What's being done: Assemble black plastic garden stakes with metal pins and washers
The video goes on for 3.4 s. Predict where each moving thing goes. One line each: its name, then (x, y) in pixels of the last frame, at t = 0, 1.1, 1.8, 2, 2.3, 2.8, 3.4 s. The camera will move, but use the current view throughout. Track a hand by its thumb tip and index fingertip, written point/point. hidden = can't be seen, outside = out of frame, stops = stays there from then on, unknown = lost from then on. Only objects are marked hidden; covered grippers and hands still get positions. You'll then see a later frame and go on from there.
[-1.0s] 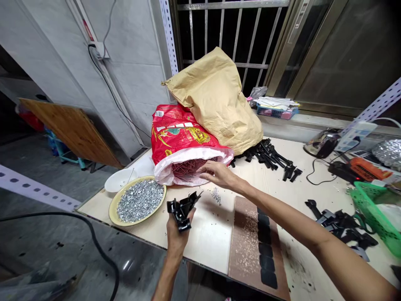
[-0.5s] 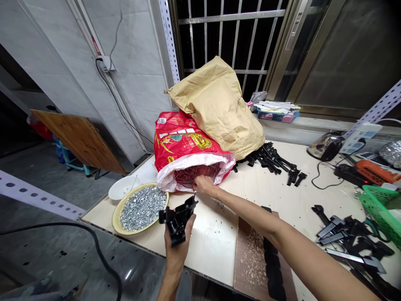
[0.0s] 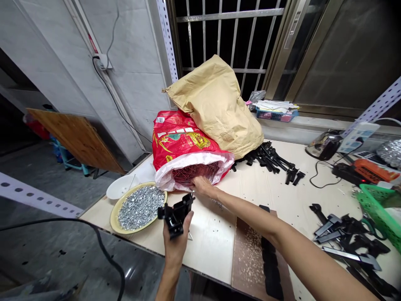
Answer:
bunch of black plastic stakes: (176, 215) (197, 206) (179, 211) (181, 208) (182, 208) (174, 202) (194, 200)
left hand: (191, 214)/(177, 207) (197, 214)/(196, 201) (189, 217)/(177, 204) (191, 213)/(180, 202) (192, 212)/(180, 199) (187, 205)/(178, 197) (197, 206)/(189, 190)
right hand: (193, 188)/(193, 188) (207, 182)/(205, 190) (196, 185)/(196, 187) (193, 189)/(194, 188) (193, 186)/(192, 183) (201, 186)/(199, 182) (209, 190)/(211, 187)

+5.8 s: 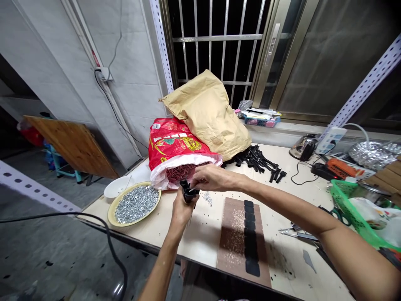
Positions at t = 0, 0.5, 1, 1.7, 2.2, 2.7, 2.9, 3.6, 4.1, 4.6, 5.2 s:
bunch of black plastic stakes: (189, 191) (203, 188) (211, 188) (232, 170) (246, 181) (242, 181) stops
black stake with metal pin: hidden hidden hidden hidden hidden hidden (263, 200) (230, 205) stops
left hand: (198, 196)/(190, 186) (214, 192)/(208, 187) (212, 179)/(210, 179) (237, 178)/(236, 166) (248, 184)/(251, 173) (259, 218)/(276, 211) (219, 204)/(224, 198) (213, 196)/(211, 199) (223, 197)/(221, 196) (228, 197)/(225, 196) (233, 198)/(229, 196)
right hand: (198, 187)/(192, 192) (207, 169)/(205, 160) (216, 174)/(206, 180) (259, 168)/(248, 165) (281, 185)/(275, 185) (252, 192)/(248, 193) (259, 186)/(254, 181) (233, 206)/(226, 201) (234, 204)/(228, 200) (237, 202)/(234, 202) (239, 202)/(237, 204)

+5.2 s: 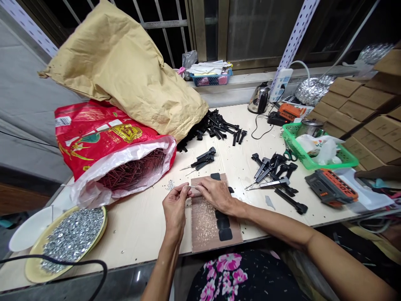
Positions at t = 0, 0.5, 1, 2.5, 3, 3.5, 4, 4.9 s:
black stake with metal pin: (196, 189) (222, 177) (225, 203) (221, 204) (249, 184) (239, 171) stops
black stake with metal pin: hidden hidden hidden hidden hidden (199, 165) (207, 163) (197, 184)
left hand: (189, 187)/(188, 184) (201, 187)/(197, 180) (199, 189)/(197, 183) (199, 189)/(198, 183) (198, 190)/(198, 185) (162, 192)/(164, 189) (166, 192)/(168, 189) (183, 186)/(182, 184)
right hand: (198, 187)/(199, 189) (221, 176)/(221, 177) (230, 194)/(230, 197) (228, 199)/(230, 204) (245, 187)/(253, 188) (192, 169)/(194, 171) (199, 152)/(196, 149) (195, 186)/(192, 184)

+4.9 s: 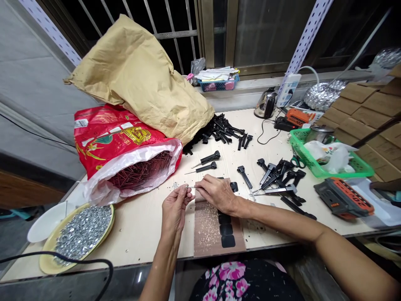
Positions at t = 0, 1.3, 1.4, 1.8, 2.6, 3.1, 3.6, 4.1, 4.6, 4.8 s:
black stake with metal pin: (202, 187) (207, 184) (207, 185) (214, 187) (232, 188) (230, 210) (227, 205) (263, 188) hidden hidden
left hand: (188, 189)/(187, 187) (201, 183)/(199, 182) (202, 184)/(200, 182) (207, 187)/(206, 185) (221, 189)/(219, 185) (207, 188)/(205, 182) (206, 188)/(205, 183) (205, 189)/(205, 184) (184, 194)/(184, 189) (176, 197)/(177, 195)
right hand: (199, 189)/(196, 187) (208, 185)/(209, 185) (208, 186)/(208, 185) (213, 187)/(215, 188) (230, 189)/(229, 189) (234, 206)/(236, 209) (231, 200)/(232, 204) (258, 177)/(263, 181) (196, 173)/(198, 172) (196, 172)/(197, 173)

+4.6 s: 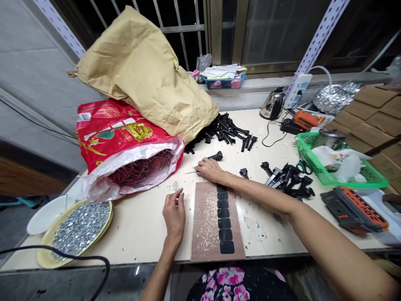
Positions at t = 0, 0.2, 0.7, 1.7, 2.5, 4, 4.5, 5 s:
black stake with metal pin: (202, 170) (201, 172) (198, 182) (202, 188) (204, 189) (232, 183) (254, 188) hidden
left hand: (183, 195)/(184, 190) (175, 198)/(177, 196) (176, 192)/(177, 194) (191, 188)/(190, 187) (200, 187)/(197, 187) (209, 189)/(207, 185) (208, 190)/(207, 185) (205, 201)/(194, 191)
right hand: (197, 173)/(199, 173) (197, 173)/(198, 173) (193, 182)/(194, 182) (201, 189)/(202, 187) (207, 189)/(209, 188) (235, 199)/(235, 205) (250, 182)/(250, 186) (234, 205)/(237, 208)

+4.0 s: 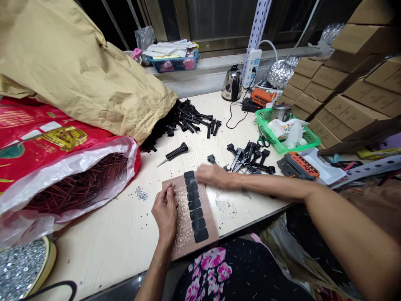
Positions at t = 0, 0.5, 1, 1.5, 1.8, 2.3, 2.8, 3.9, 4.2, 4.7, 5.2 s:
black stake with metal pin: (199, 176) (222, 176) hidden hidden hidden hidden hidden hidden hidden hidden hidden
black stake with metal pin: hidden hidden hidden hidden (170, 160) (159, 186) (146, 202) (157, 195) (160, 194) (166, 194) (189, 175)
left hand: (172, 190)/(172, 185) (172, 191)/(173, 185) (172, 203)/(160, 194) (132, 211)/(132, 203) (133, 208)/(136, 202) (132, 204)/(136, 206) (123, 208)/(126, 206) (145, 200)/(147, 197) (148, 197)/(150, 196) (157, 196)/(158, 197) (169, 196)/(166, 184)
right hand: (202, 192)/(204, 198) (215, 172)/(217, 175) (202, 198)/(207, 199) (165, 163)/(164, 162) (167, 157)/(165, 158) (159, 188)/(156, 188) (142, 205)/(141, 204) (155, 197)/(161, 193) (159, 195)/(161, 193) (165, 195)/(169, 195) (187, 176)/(191, 175)

